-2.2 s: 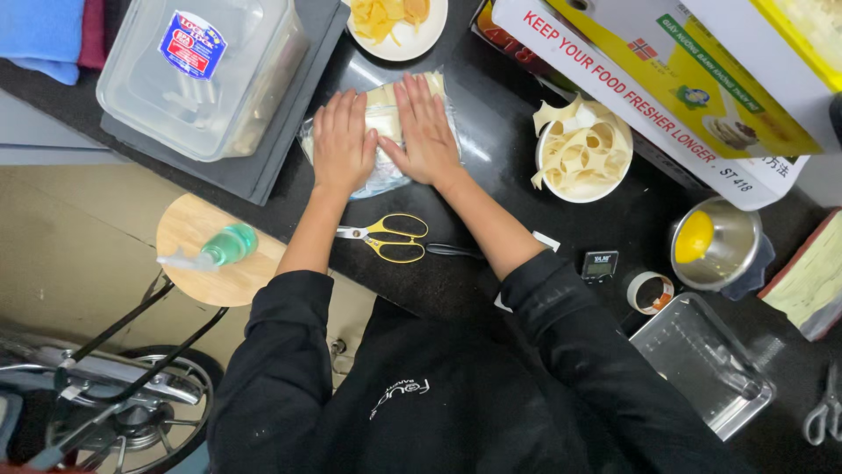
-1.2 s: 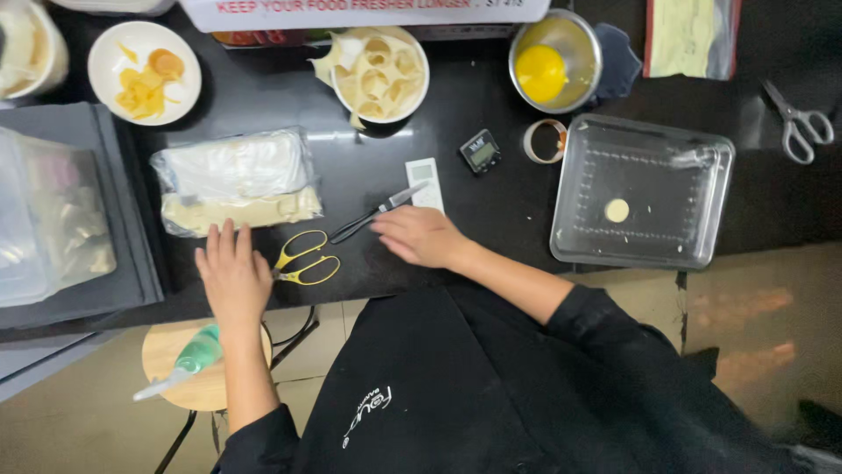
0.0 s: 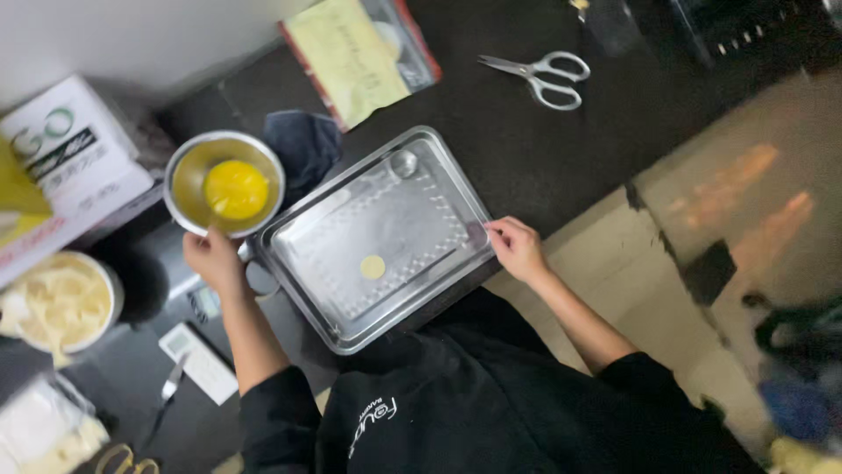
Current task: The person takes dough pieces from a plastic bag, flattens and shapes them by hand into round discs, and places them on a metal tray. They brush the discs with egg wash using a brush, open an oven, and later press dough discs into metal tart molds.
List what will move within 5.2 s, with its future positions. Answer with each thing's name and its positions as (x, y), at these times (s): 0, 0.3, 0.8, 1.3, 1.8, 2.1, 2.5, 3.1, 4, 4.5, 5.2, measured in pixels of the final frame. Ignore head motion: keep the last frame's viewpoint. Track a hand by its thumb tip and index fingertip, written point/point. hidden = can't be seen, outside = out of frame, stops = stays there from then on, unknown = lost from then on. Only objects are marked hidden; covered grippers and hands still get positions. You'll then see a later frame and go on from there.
steel bowl of yellow liquid: (225, 184) (249, 181) (528, 99) outside outside outside outside outside outside outside hidden
white-handled scissors: (539, 75) (539, 75) (539, 75) (539, 75) (539, 75) (477, 84) (462, 38) (476, 34) stops
yellow zip bag with red edge: (359, 55) (359, 55) (359, 55) (359, 55) (359, 55) (359, 55) (359, 55) (359, 55) (375, 50) (396, 106) (396, 106)
small metal ring cutter: (404, 165) (404, 165) (404, 165) (404, 165) (404, 165) (404, 165) (404, 165) hidden hidden (404, 161) (499, 147)
left hand: (209, 216)/(211, 226) (199, 237)/(201, 248) (416, 156)/(413, 164) outside (575, 56)/(564, 40) (494, 127)/(484, 100) (460, 97)/(462, 75) (355, 128)/(330, 100) (372, 113)/(373, 112) (405, 182)/(374, 165) (366, 283)/(353, 284)
right hand: (483, 238)/(480, 233) (408, 385)/(398, 385) (509, 288)/(493, 292) (727, 61)/(759, 7) (712, 72)/(737, 21) (716, 73)/(739, 22) (726, 61)/(752, 7) (676, 88)/(679, 52) (675, 81)/(689, 45) (482, 137)/(475, 131) (393, 164)/(390, 160)

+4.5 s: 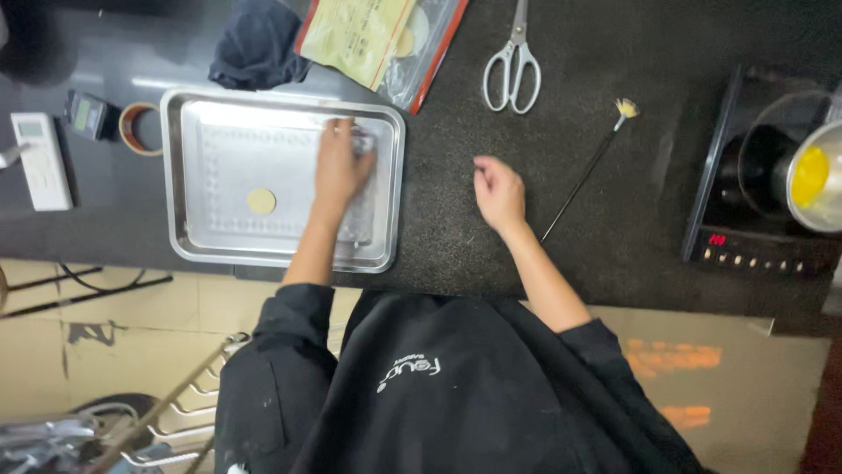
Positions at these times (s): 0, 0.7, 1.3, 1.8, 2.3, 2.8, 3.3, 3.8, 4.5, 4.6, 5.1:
small metal ring cutter: (355, 138) (473, 189) stops
layered round dough piece: (262, 200) (261, 203) (220, 198) (95, 247) (82, 258) (88, 265) (237, 226) (215, 245) (145, 257) (142, 258) (129, 271)
left hand: (379, 155)/(361, 119) (283, 212)/(271, 205) (279, 209)/(279, 202) (263, 246)/(255, 239) (272, 260)/(253, 252) (267, 273)/(252, 263) (290, 227)/(295, 225) (298, 234)/(301, 228) (281, 250)/(282, 241) (278, 253)/(279, 244) (279, 266)/(273, 258)
right hand: (477, 170)/(476, 160) (377, 131)/(377, 126) (302, 208)/(297, 199) (287, 241)/(276, 230) (295, 251)/(283, 243) (293, 258)/(293, 248) (383, 193)/(393, 178) (319, 217)/(322, 200) (294, 245)/(283, 235) (297, 247)/(287, 236) (301, 260)/(289, 250)

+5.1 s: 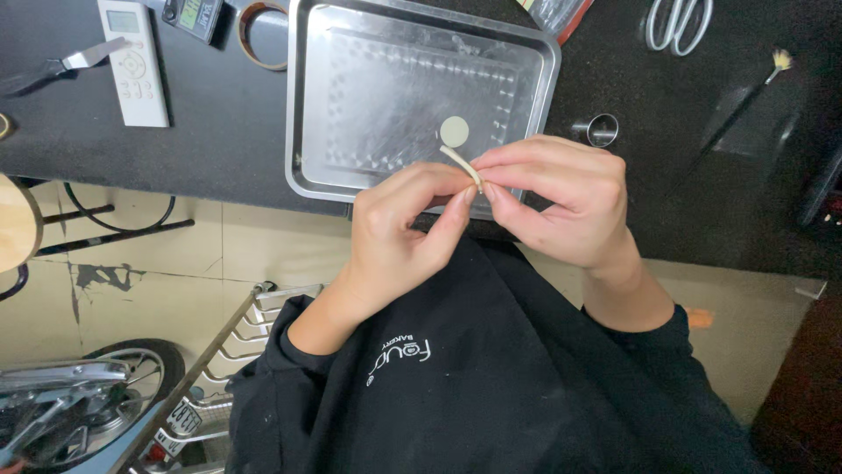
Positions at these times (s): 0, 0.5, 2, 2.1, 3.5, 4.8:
layered round dough piece: (463, 166) (469, 174) (533, 164) (558, 177) (507, 202) (301, 97)
left hand: (466, 191)/(465, 181) (473, 200)/(473, 193) (526, 159)/(538, 142) (554, 167)/(565, 160) (499, 200)/(504, 184) (297, 114)/(296, 107)
right hand: (490, 186)/(486, 173) (497, 193)/(490, 180) (820, 247)/outside (812, 256)/outside outside outside

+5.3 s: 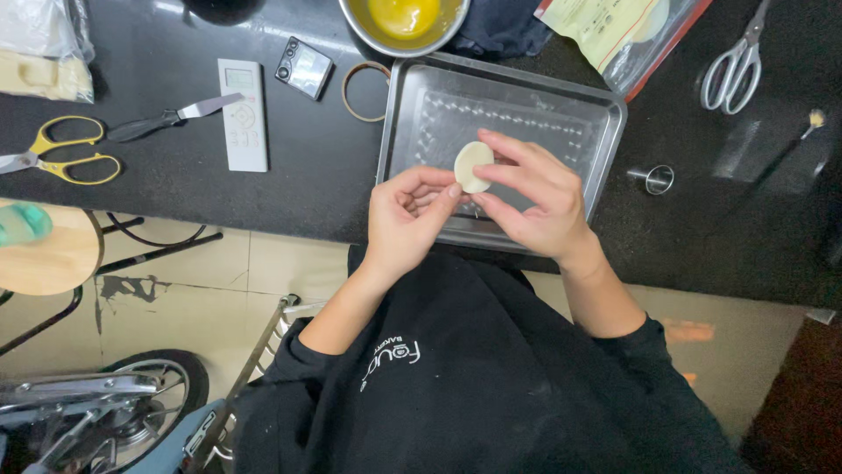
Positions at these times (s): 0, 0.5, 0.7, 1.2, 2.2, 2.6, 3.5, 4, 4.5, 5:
layered round dough piece: (474, 167) (472, 184) (470, 186) (458, 193) (453, 198) (458, 190) (467, 185) (393, 188) (436, 187) (441, 194)
thin dough disc: hidden hidden hidden hidden hidden hidden (489, 165) (450, 181) (442, 181) (442, 181)
left hand: (456, 191)/(460, 180) (466, 209)/(469, 196) (466, 214)/(468, 201) (467, 224)/(465, 213) (463, 227)/(457, 215) (457, 215)/(448, 208) (455, 203)/(447, 201) (387, 197)/(384, 200) (436, 205)/(436, 197) (449, 215)/(444, 210)
right hand: (477, 197)/(481, 167) (486, 206)/(488, 193) (487, 210)/(487, 200) (482, 212)/(478, 201) (474, 221)/(473, 206) (484, 204)/(483, 195) (512, 153)/(496, 152) (454, 170)/(453, 166) (453, 205)/(453, 194) (467, 213)/(463, 202)

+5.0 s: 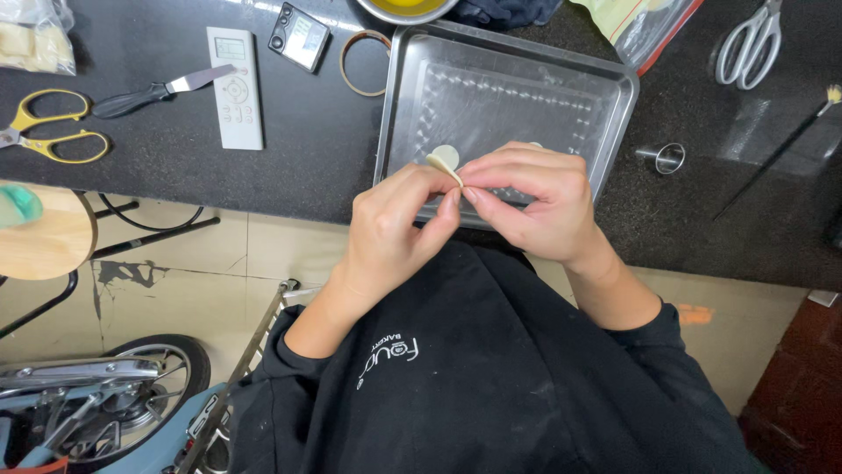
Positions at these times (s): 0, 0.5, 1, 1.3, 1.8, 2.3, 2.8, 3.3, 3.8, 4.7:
layered round dough piece: (445, 170) (446, 175) (445, 167) (453, 159) (451, 150) (428, 145) (447, 151) (442, 163) (444, 168) (472, 169)
thin dough disc: hidden hidden hidden hidden (463, 165) (451, 114) stops
left hand: (453, 192)/(448, 186) (455, 199)/(449, 191) (457, 192)/(449, 181) (454, 185)/(449, 175) (451, 166)/(449, 164) (419, 155)/(416, 158) (454, 176)/(456, 164) (453, 185)/(450, 177) (451, 188)/(447, 179) (458, 172)/(454, 173)
right hand: (472, 189)/(467, 178) (472, 199)/(466, 183) (469, 187)/(469, 177) (473, 182)/(469, 162) (471, 158)/(473, 154) (472, 120)/(478, 101) (470, 170)/(469, 156) (472, 181)/(468, 169) (474, 182)/(470, 171) (500, 156)/(496, 154)

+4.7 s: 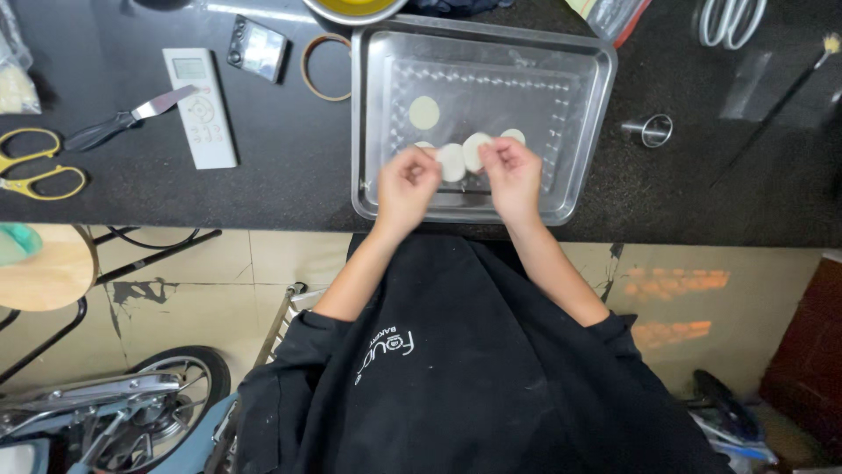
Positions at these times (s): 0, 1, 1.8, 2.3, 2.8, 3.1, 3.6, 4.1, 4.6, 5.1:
yellow zip bag with red edge: (608, 16) outside outside outside outside outside outside outside outside outside
layered round dough piece: (451, 162) hidden (482, 105) stops
small bunch of dough discs: hidden hidden hidden hidden hidden hidden (560, 86) (523, 113) stops
left hand: (440, 166)/(436, 167) (540, 71)/(536, 62) (567, 1)/(556, 13) outside (545, 18)/outside outside outside outside outside outside
right hand: (483, 144)/(479, 142) outside (588, 20)/(579, 17) (567, 18)/(581, 20) outside outside (589, 68)/(583, 37) outside outside (594, 95)/(598, 84)

